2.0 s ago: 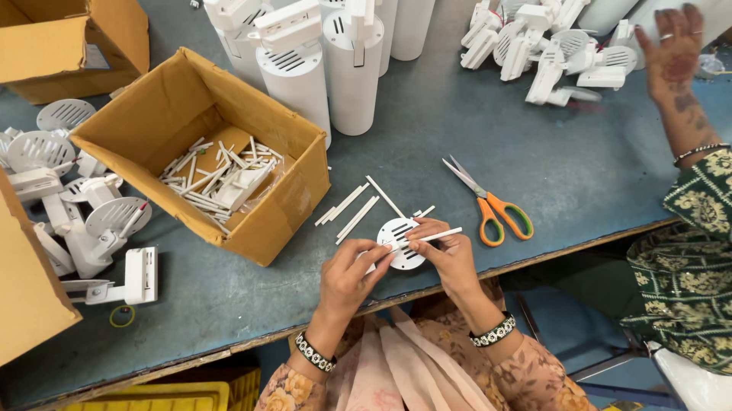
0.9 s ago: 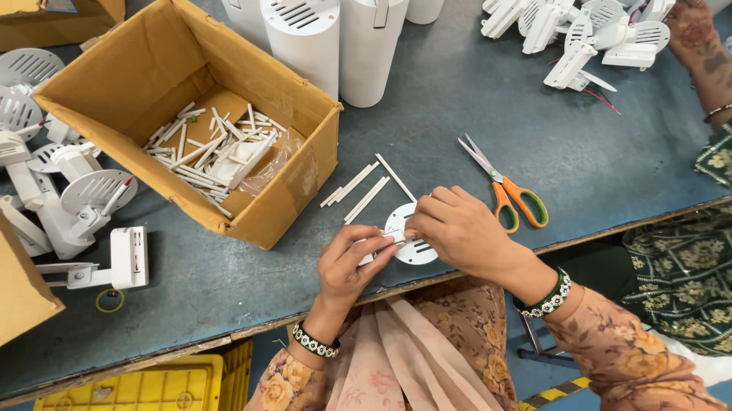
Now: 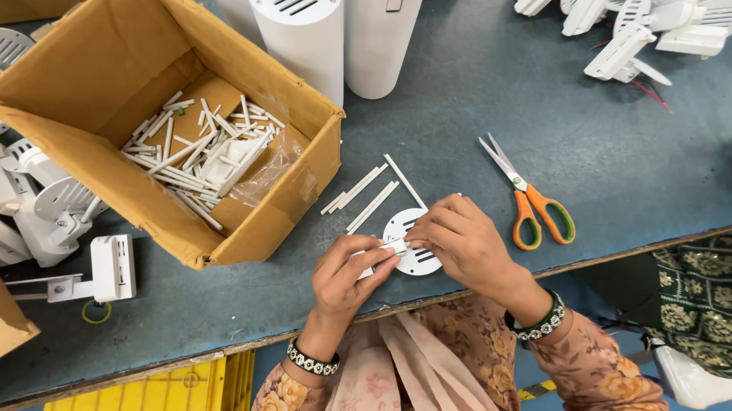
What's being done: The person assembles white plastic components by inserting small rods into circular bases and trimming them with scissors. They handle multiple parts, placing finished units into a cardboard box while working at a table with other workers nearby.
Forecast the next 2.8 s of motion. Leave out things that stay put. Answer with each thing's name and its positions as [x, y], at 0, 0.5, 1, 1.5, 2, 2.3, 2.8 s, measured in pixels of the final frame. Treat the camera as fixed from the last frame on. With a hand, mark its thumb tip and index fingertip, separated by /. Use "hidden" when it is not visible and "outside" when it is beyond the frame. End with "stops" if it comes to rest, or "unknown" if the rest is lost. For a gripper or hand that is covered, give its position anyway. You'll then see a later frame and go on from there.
white slotted round base with adapter and wires: [405, 244] [403, 241] [408, 238] [418, 254] [282, 276] [140, 285] [108, 240]
thin white tube: [409, 244] [409, 239] [427, 226] [368, 233] [308, 240] [161, 250] [128, 215]
left hand: [397, 255]/[387, 247] [392, 250]/[382, 244] [390, 246]/[381, 238] [408, 262]/[399, 257] [259, 293]/[249, 290] [146, 290]/[70, 293] [112, 239]/[58, 231]
right hand: [416, 238]/[413, 236] [416, 235]/[412, 223] [490, 236]/[502, 207] [442, 248]/[440, 239] [465, 230]/[468, 213] [447, 235]/[445, 220] [444, 238]/[441, 227]

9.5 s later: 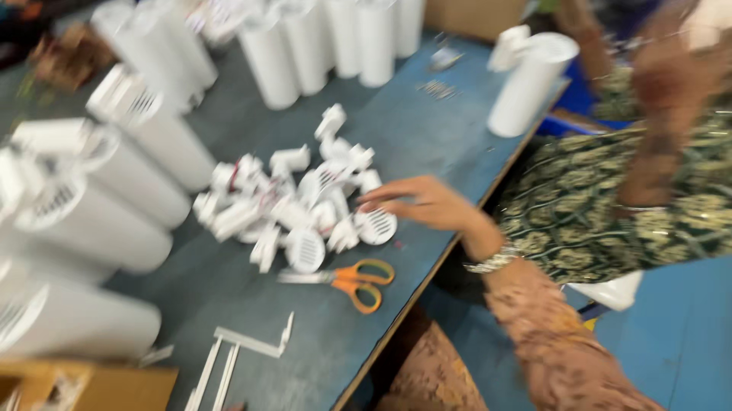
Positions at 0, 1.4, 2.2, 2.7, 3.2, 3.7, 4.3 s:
white slotted round base with adapter and wires: [301, 240] [301, 240] [301, 240] [299, 230] [297, 220] [301, 287] [331, 269]
left hand: [271, 375]/[239, 367] [248, 405]/[244, 405] [214, 369]/[186, 350] [218, 343]/[198, 323] [219, 348]/[210, 332] [216, 342]/[215, 340] [264, 353]/[261, 333]
right hand: [384, 212]/[368, 202] [299, 309]/[299, 300] [405, 218]/[407, 218] [261, 271]/[247, 228] [272, 214]/[272, 203] [285, 280]/[290, 263] [313, 247]/[297, 253]

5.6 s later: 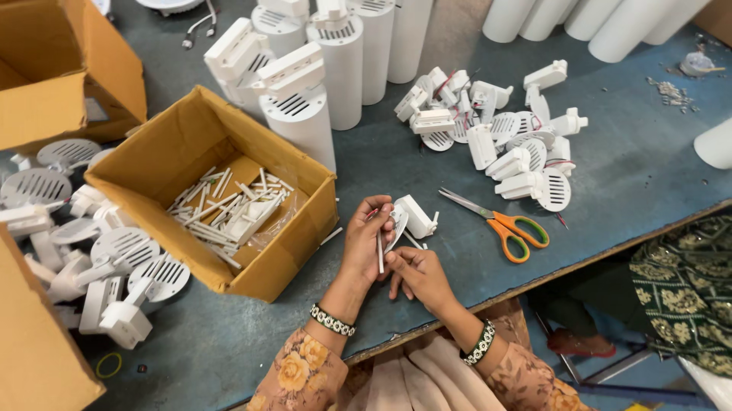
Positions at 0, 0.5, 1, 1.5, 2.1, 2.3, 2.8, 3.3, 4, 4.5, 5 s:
white slotted round base with adapter and wires: [406, 220] [412, 226] [402, 221] [416, 220] [422, 319] [455, 339] [468, 391] [449, 368] [421, 333] [423, 294] [417, 288]
thin white tube: [380, 251] [392, 268] [468, 224] [460, 218] [475, 228] [465, 261] [433, 307] [464, 362] [484, 281] [483, 247] [508, 267]
left hand: [388, 209]/[389, 205] [399, 221]/[403, 211] [371, 223]/[385, 218] [394, 210]/[398, 203] [429, 280]/[427, 278] [445, 298]/[441, 300] [448, 368]/[443, 361] [469, 346]/[466, 348] [429, 311]/[427, 302] [448, 293]/[449, 286] [460, 303]/[456, 297]
right hand: [388, 259]/[383, 271] [399, 278]/[390, 284] [463, 243]/[453, 245] [454, 235]/[445, 232] [472, 244]/[457, 246] [469, 281]/[451, 289] [435, 328]/[426, 332] [460, 385]/[462, 396] [451, 283]/[433, 299] [484, 252]/[453, 258] [497, 262]/[479, 261]

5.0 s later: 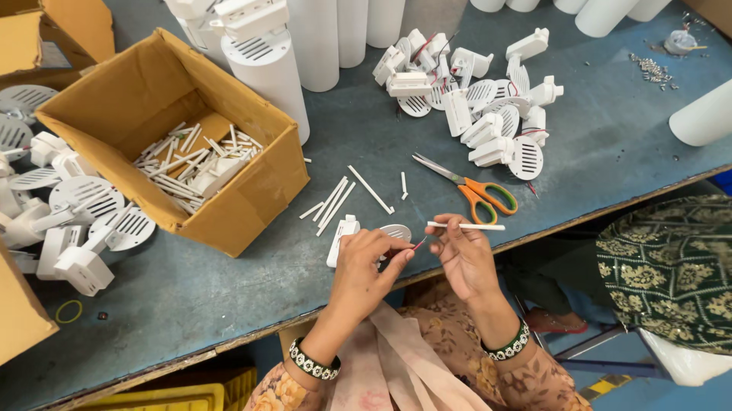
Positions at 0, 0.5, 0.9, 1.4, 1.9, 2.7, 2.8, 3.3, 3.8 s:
thin white tube: [465, 226] [465, 226] [458, 227] [450, 239] [417, 253] [411, 270] [410, 269] [406, 262] [398, 259]
left hand: [410, 254]/[407, 249] [412, 255]/[409, 250] [413, 255]/[411, 249] [415, 262]/[404, 225] [367, 268]/[359, 245] [366, 269]/[360, 247] stops
right hand: [456, 221]/[440, 221] [453, 228]/[443, 230] [442, 232]/[435, 232] [430, 243]/[431, 236] [398, 257]/[400, 251] [387, 261]/[393, 260] [382, 262]/[388, 263] [401, 262]/[400, 260] [394, 267]/[392, 255]

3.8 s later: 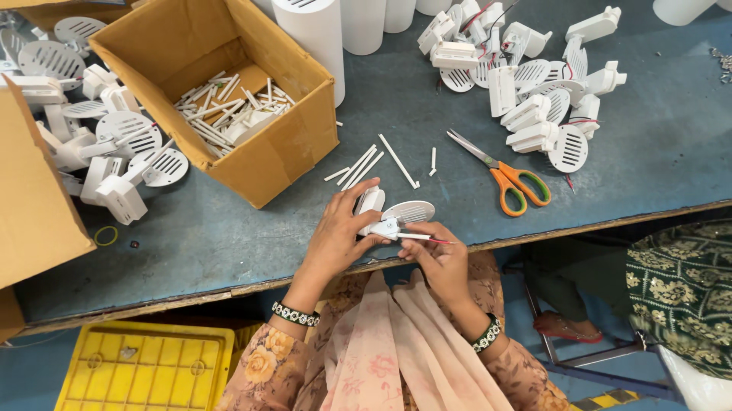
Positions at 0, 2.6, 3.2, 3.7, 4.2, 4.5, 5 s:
white slotted round base with adapter and wires: [555, 145] [524, 146] [397, 215] [348, 218] [347, 247] [348, 247] [325, 247]
long thin white tube: [397, 161] [397, 161] [397, 161] [397, 161] [379, 168] [402, 153] [432, 151]
left hand: [385, 243]/[382, 222] [267, 234]/[248, 221] [299, 217]/[316, 205] [337, 213]/[344, 195] [334, 228]/[339, 212] [331, 233]/[336, 221] [303, 220]/[309, 213]
right hand: [408, 243]/[408, 231] [545, 151]/[549, 129] [414, 252]/[402, 241] [385, 263]/[367, 240] [383, 189]/[388, 176] [405, 175]/[404, 162] [431, 178]/[439, 170]

